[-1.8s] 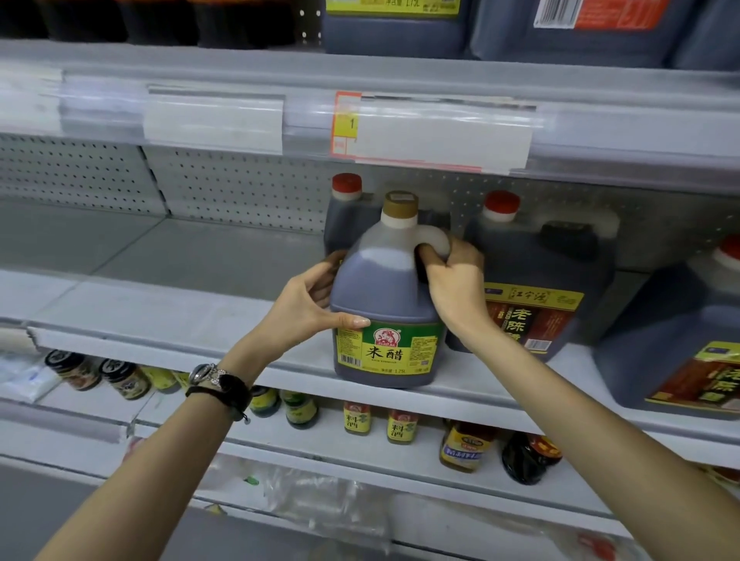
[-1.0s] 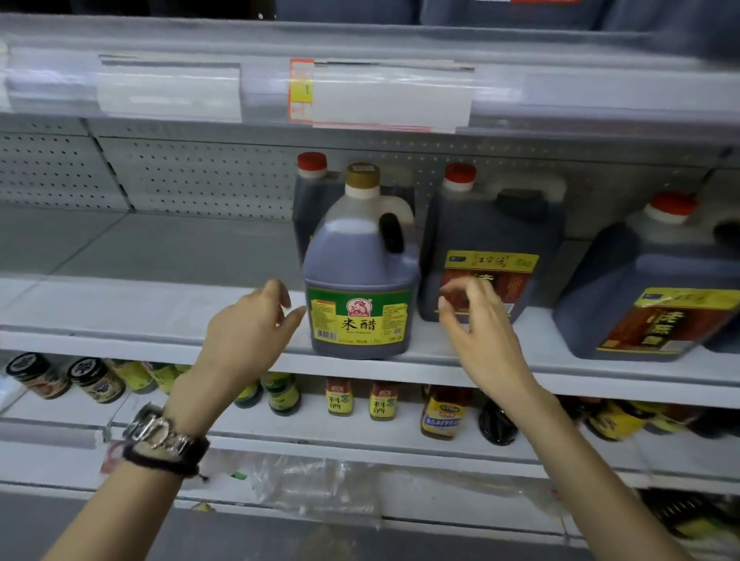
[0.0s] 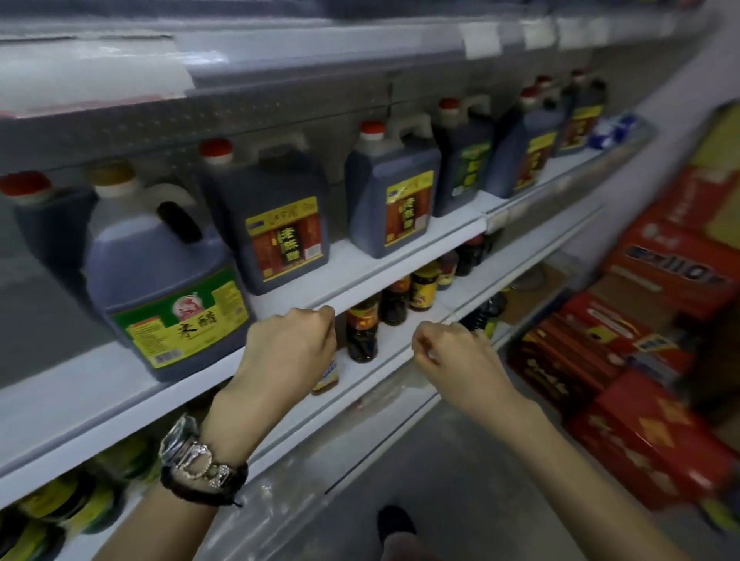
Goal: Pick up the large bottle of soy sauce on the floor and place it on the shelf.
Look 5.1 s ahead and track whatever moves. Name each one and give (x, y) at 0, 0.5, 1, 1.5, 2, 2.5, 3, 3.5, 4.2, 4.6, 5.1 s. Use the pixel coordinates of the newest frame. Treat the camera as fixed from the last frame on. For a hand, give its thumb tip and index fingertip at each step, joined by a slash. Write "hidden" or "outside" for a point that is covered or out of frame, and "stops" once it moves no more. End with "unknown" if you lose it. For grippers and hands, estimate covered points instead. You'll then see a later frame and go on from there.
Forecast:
left hand: (333, 312)/(324, 319) (515, 320)/(503, 325) outside outside outside outside outside outside outside outside outside
right hand: (415, 335)/(416, 343) (587, 371)/(581, 373) outside outside outside outside outside outside outside outside outside

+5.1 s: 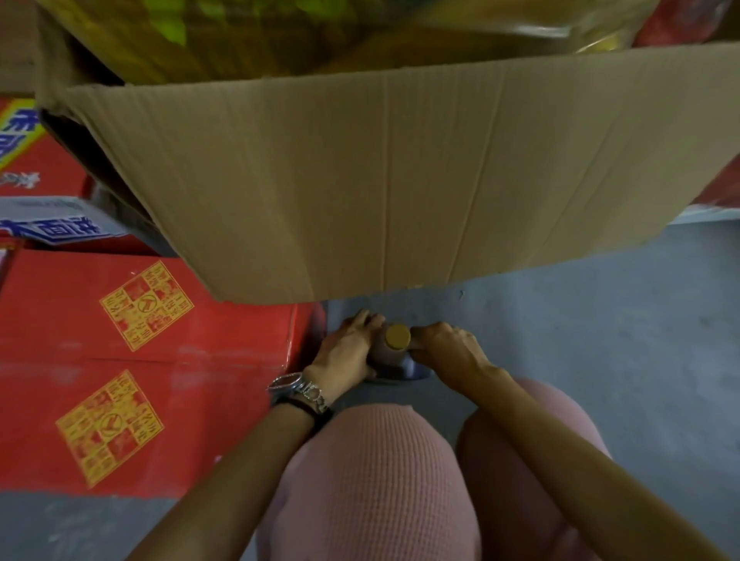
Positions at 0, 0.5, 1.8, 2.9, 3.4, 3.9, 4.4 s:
gold-capped jug with green and yellow label: (395, 355) (410, 365) hidden hidden hidden hidden hidden
left hand: (376, 370)/(383, 309) (397, 390)/(386, 349) unknown
right hand: (410, 346)/(407, 336) (421, 366)/(427, 368) unknown

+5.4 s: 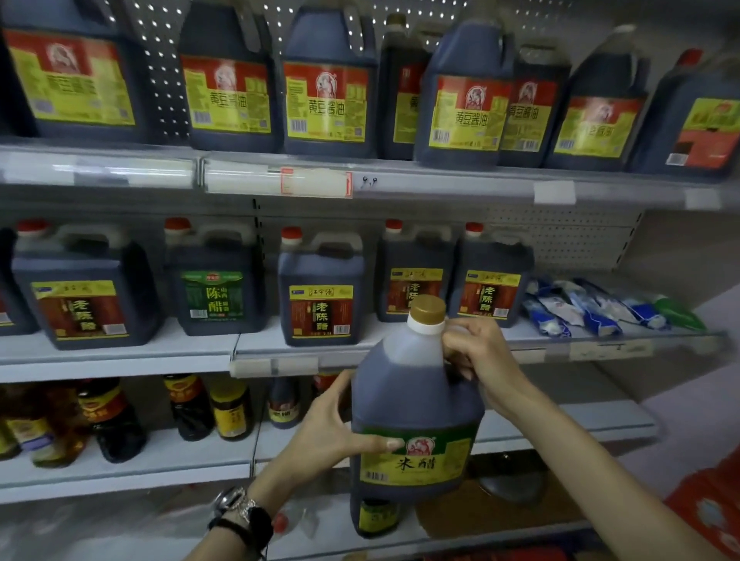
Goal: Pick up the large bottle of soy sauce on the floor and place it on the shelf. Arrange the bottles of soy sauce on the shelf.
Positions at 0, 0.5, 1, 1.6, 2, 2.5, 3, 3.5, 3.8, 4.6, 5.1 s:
gold-capped jug with green and yellow label: (416, 407) (406, 302) (422, 273) (430, 278) (429, 280) (428, 282) (427, 284) (427, 284) (427, 284) hidden hidden
left hand: (392, 445)/(377, 372) (399, 338)/(384, 292) (415, 310)/(396, 271) (421, 303)/(397, 276) (417, 305)/(393, 275) (418, 305)/(388, 274) (422, 271)/(411, 276) (492, 227)/(485, 236) (543, 187)/(536, 191) (685, 114)/(669, 120) (668, 158)/(661, 104)
right hand: (435, 343)/(455, 357) (430, 268)/(440, 274) (439, 249)/(446, 252) (438, 249)/(442, 253) (442, 252)/(445, 253) (449, 267)/(444, 255) (485, 262)/(480, 267) (521, 240)/(516, 244) (571, 207)/(565, 211) (739, 152)/outside (707, 178)/(720, 151)

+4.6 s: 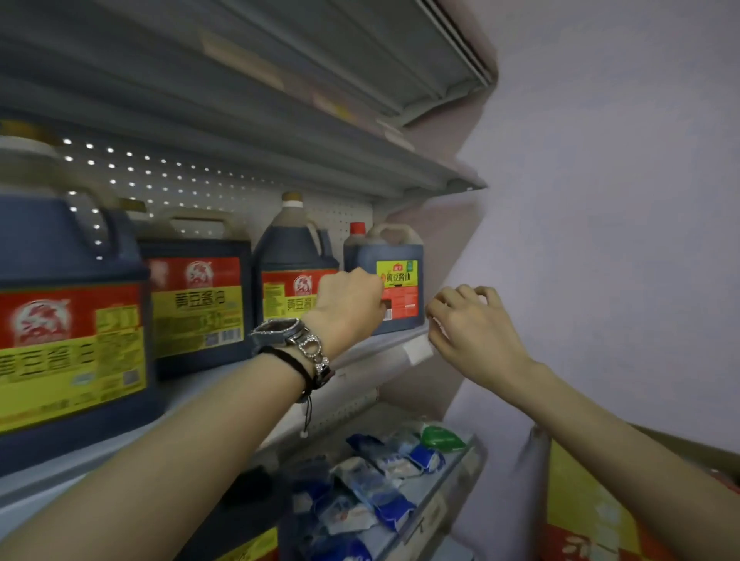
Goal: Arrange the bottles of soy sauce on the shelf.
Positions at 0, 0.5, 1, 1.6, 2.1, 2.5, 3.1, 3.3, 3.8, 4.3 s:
red-capped square soy sauce jug: (387, 281) (387, 281) (385, 281) (392, 280) (400, 278) (405, 276) stops
left hand: (379, 291)/(368, 295) (381, 315)/(354, 266) (383, 310)/(344, 266) (391, 312)/(357, 269) (402, 305)/(371, 266) (409, 303)/(379, 265) (403, 311)/(391, 276) (414, 302)/(413, 296) (325, 295)/(335, 285) (258, 317)/(267, 297)
right hand: (439, 324)/(444, 329) (415, 326)/(413, 301) (389, 324)/(398, 265) (389, 315)/(412, 260) (401, 311)/(417, 260) (406, 302)/(422, 260) (409, 302)/(425, 265) (414, 307)/(418, 281) (362, 290)/(356, 286) (308, 315)/(335, 289)

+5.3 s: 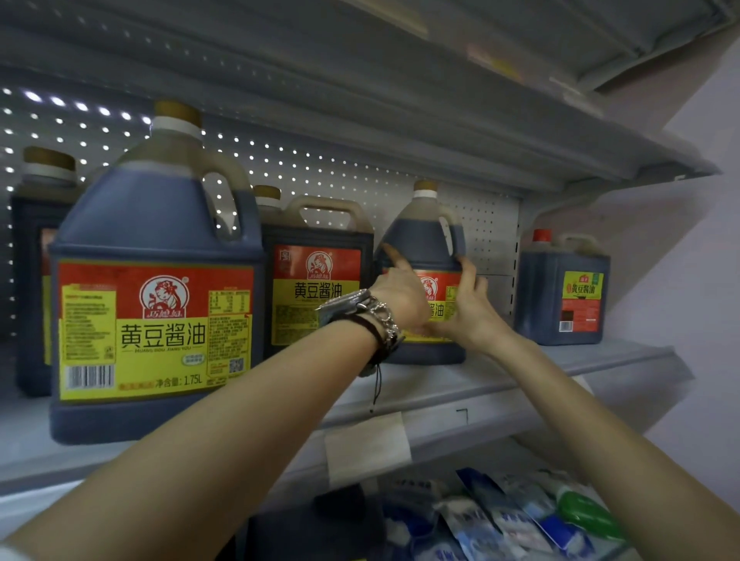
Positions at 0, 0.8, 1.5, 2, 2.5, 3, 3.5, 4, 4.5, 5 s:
tapered gold-capped soy sauce jug with red and yellow label: (422, 281) (432, 280) (469, 282) (490, 280) (495, 280) stops
left hand: (418, 309)/(384, 239) (425, 323)/(386, 249) (464, 318)/(443, 260) (475, 306)/(469, 253) (487, 321)/(481, 261) (451, 296)/(457, 291) (370, 318)/(385, 297) (346, 337)/(312, 272) (324, 356)/(298, 284) (327, 349)/(285, 276)
right hand: (414, 329)/(456, 252) (432, 347)/(463, 257) (464, 338)/(509, 257) (508, 330)/(519, 273) (511, 333)/(514, 277) (479, 302)/(475, 292) (421, 303)/(421, 299) (350, 310)/(381, 258) (328, 326)/(356, 274) (328, 330)/(354, 273)

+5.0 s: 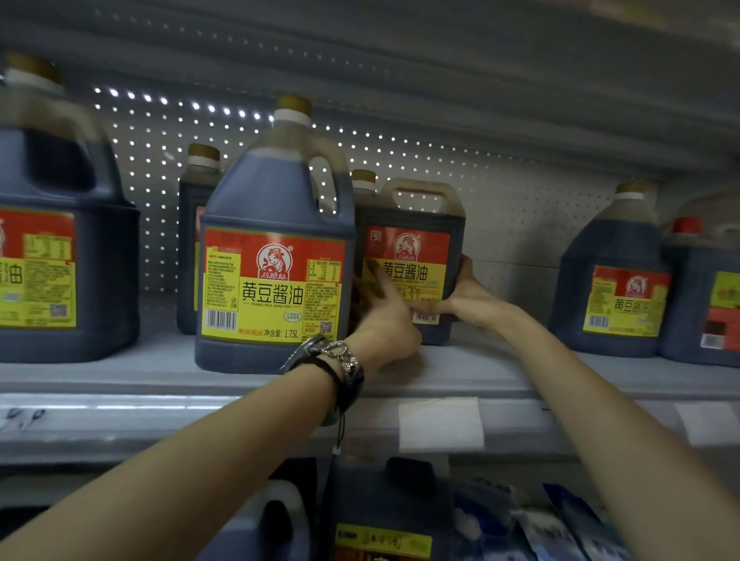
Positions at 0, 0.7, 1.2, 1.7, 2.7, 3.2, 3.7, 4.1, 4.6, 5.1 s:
square gold-capped soy sauce jug with red and yellow label: (407, 264) (462, 270) (462, 270) (484, 269) (529, 271) stops
tapered gold-capped soy sauce jug with red and yellow label: (277, 249) (277, 249) (277, 249) (277, 249) (277, 249) (277, 249) (277, 249) (277, 249) (299, 255) (300, 256)
left hand: (408, 328)/(374, 255) (467, 340)/(451, 260) (472, 336)/(425, 252) (477, 330)/(448, 249) (512, 325)/(480, 253) (516, 329)/(505, 288) (418, 303)/(449, 268) (236, 304)/(270, 264) (259, 301)/(203, 203) (255, 327)/(223, 227)
right hand: (410, 311)/(441, 258) (468, 311)/(506, 257) (470, 311)/(509, 257) (499, 307)/(515, 276) (507, 341)/(527, 267) (532, 311)/(533, 257) (487, 289)/(483, 276) (360, 272)/(365, 236) (253, 321)/(278, 207) (253, 338)/(285, 207)

